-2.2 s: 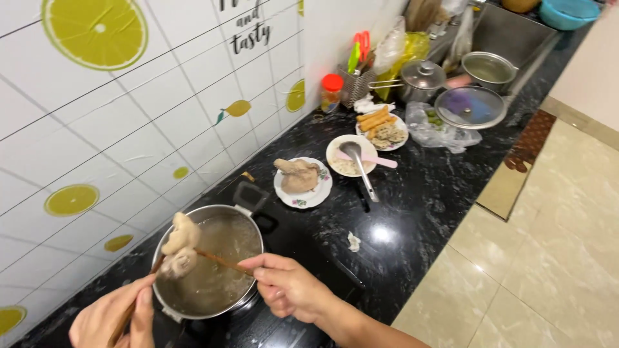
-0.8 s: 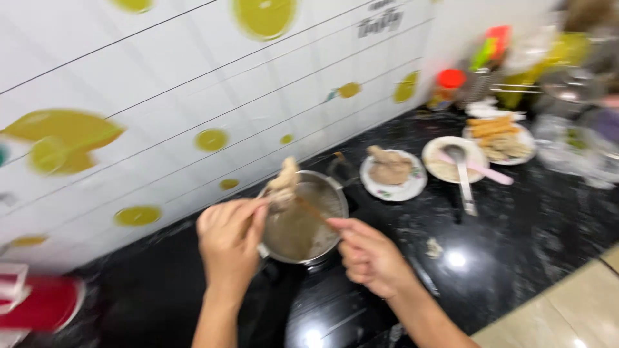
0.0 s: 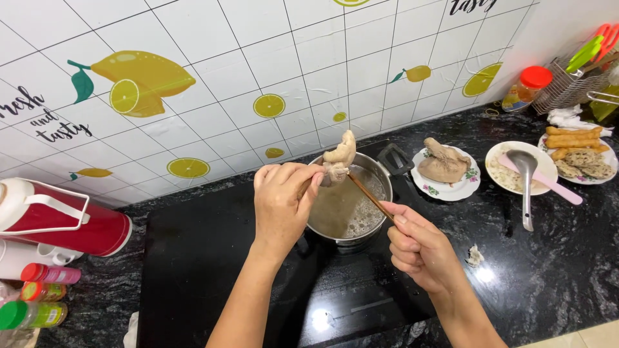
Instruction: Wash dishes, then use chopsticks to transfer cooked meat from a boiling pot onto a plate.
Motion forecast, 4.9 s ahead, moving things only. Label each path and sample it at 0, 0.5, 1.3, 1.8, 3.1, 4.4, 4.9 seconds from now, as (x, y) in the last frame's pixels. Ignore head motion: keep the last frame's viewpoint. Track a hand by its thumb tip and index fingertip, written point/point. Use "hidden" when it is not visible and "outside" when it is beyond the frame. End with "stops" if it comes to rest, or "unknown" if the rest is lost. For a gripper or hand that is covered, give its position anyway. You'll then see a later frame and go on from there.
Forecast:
boiled chicken piece: (339, 159) (335, 170) (401, 151) (479, 174) (461, 173) (458, 169) (449, 170)
wooden chopstick: (311, 180) (301, 185) (346, 166) (457, 180) (466, 184) (470, 193) (464, 186)
wooden chopstick: (373, 199) (368, 202) (438, 195) (491, 199) (472, 188) (485, 173) (475, 157)
left hand: (322, 176)/(320, 172) (314, 179)/(314, 173) (349, 171)/(349, 162) (456, 188)/(460, 179) (469, 191)/(470, 183) (469, 214)/(476, 200) (466, 207)/(468, 198)
right hand: (401, 216)/(380, 205) (394, 221)/(376, 211) (463, 219)/(443, 204) (494, 218)/(492, 209) (481, 196)/(472, 190) (480, 170)/(472, 167) (476, 150)/(476, 151)

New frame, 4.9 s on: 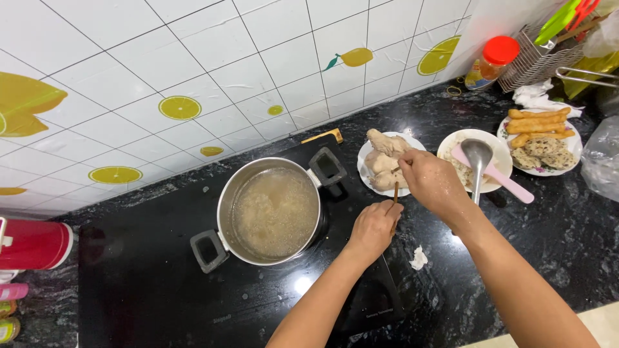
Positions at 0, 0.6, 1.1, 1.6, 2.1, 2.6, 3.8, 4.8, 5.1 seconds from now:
wooden chopstick: (396, 196) (393, 195) (396, 187) (387, 173) (374, 161) (368, 160) (400, 166) (397, 190) (492, 162)
wooden chopstick: (400, 168) (413, 166) (418, 169) (375, 191) (354, 179) (346, 188) (380, 192) (392, 191) (487, 162)
small crumpled white tissue: (418, 258) (418, 258) (418, 258) (418, 258) (431, 198) (416, 199) (485, 259) (515, 252) (542, 246)
left hand: (397, 219)/(399, 209) (396, 202)/(397, 197) (405, 225)/(399, 183) (385, 199)/(390, 185) (366, 197)/(367, 174) (357, 208)/(358, 184) (387, 216)/(381, 181) (398, 212)/(415, 211) (500, 189)/(507, 184)
right hand: (400, 162)/(404, 160) (413, 156)/(418, 156) (437, 189)/(437, 179) (411, 263)/(419, 239) (435, 207)/(437, 199) (417, 209)/(413, 202) (501, 262)/(502, 253) (521, 254)/(525, 251) (615, 221)/(616, 214)

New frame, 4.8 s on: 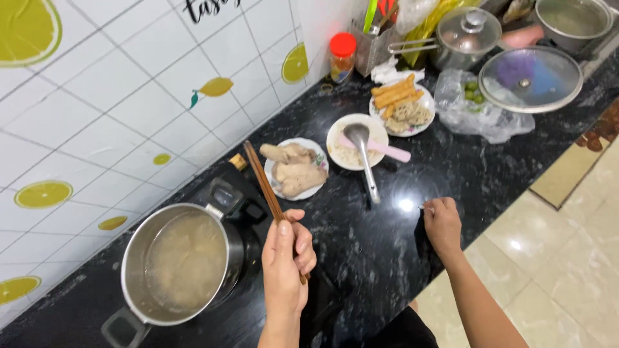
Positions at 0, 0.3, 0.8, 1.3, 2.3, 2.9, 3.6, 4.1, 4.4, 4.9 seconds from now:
wooden chopstick: (274, 203) (353, 145) (443, 93) (443, 93) (450, 87) (442, 107) (447, 88) (450, 81) (439, 85) (440, 102)
wooden chopstick: (270, 205) (348, 146) (437, 93) (438, 94) (445, 89) (439, 108) (445, 89) (447, 83) (437, 86) (441, 101)
small crumpled white tissue: (424, 206) (433, 197) stops
large glass pot lid: (529, 80) (529, 80) (529, 80) (559, 91) (579, 82) (579, 82) (579, 82) (579, 82) (579, 82) hidden
handful of small green fruits: (473, 92) (473, 92) (473, 92) (473, 92) (480, 86) (471, 85) (479, 93) (502, 70) (492, 86) (470, 104)
clear plastic bag: (474, 111) (474, 111) (474, 111) (474, 111) (474, 111) (474, 111) (476, 116) (479, 106) (477, 110) (452, 119)
left hand: (281, 223)/(297, 215) (366, 166)/(372, 159) (451, 110)/(457, 110) (451, 110)/(456, 110) (458, 105)/(463, 104) (451, 120)/(455, 120) (466, 102)/(461, 104) (469, 95)/(463, 93) (454, 97)/(453, 94) (448, 118)/(446, 127)
right hand: (428, 206)/(429, 202) (479, 153)/(478, 146) (568, 110)/(567, 111) (591, 123)/(584, 122) (458, 95)/(464, 83) (456, 85)/(454, 86) (467, 78)/(459, 87) (509, 58)/(489, 65) (478, 93)/(472, 91) (465, 114)/(468, 113)

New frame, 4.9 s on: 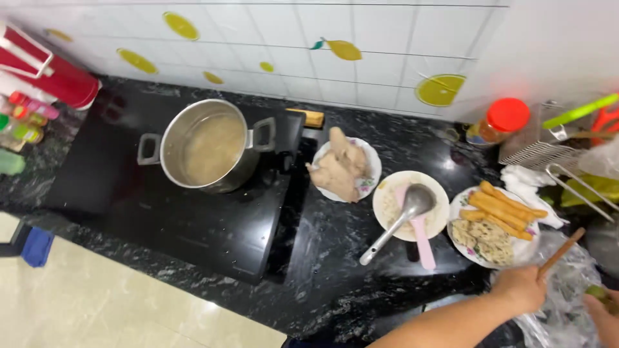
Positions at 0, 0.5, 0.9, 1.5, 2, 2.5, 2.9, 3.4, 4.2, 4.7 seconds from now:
wooden chopstick: (558, 256) (395, 154) (124, 145) (129, 121) (131, 119) (97, 122) (108, 128) (120, 122) (181, 113) (168, 113)
wooden chopstick: (560, 258) (398, 155) (127, 145) (133, 120) (135, 119) (99, 122) (110, 128) (123, 123) (183, 114) (171, 114)
handful of small green fruits: (598, 294) (504, 187) (210, 133) (216, 138) (219, 133) hidden hidden hidden hidden hidden
left hand: (545, 278)/(533, 282) (386, 190)/(402, 189) (134, 165)/(142, 158) (147, 142)/(140, 128) (143, 139)/(143, 129) (100, 147)/(105, 133) (112, 152)/(111, 137) (122, 143)/(119, 130) (180, 132)/(176, 120) (176, 135)/(161, 118)
right hand: (580, 295)/(586, 299) (496, 203)/(500, 192) (212, 143)/(216, 131) (222, 142)/(224, 135) (225, 130)/(229, 127) (211, 207)/(207, 183) (219, 253)/(217, 227) (213, 269)/(211, 242) (220, 262)/(219, 236) (222, 259)/(221, 234)

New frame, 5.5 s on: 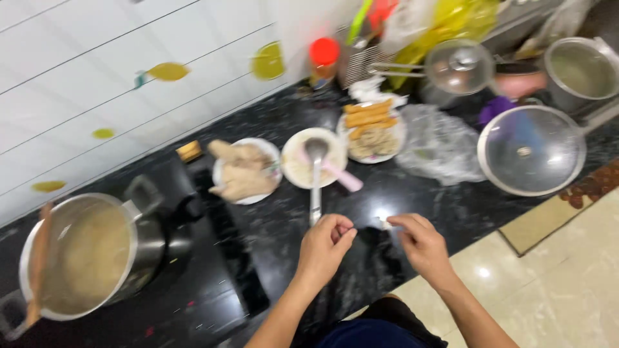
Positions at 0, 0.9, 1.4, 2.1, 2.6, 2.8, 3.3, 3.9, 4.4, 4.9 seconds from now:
large glass pot lid: (531, 151) (503, 148) (609, 103) (612, 35) (600, 33) (592, 34) (586, 34) outside outside outside
left hand: (357, 236)/(349, 230) (464, 212)/(469, 215) (549, 113)/(563, 112) (554, 63)/(560, 67) (551, 63)/(553, 66) (553, 69)/(544, 71) (552, 62)/(550, 63) (575, 83)/(572, 85) (590, 21)/(580, 33) outside
right hand: (401, 234)/(390, 220) (528, 182)/(522, 179) (590, 142)/(574, 142) outside outside outside outside (597, 7)/(587, 14) (583, 9)/(577, 20) (581, 9)/(570, 11)

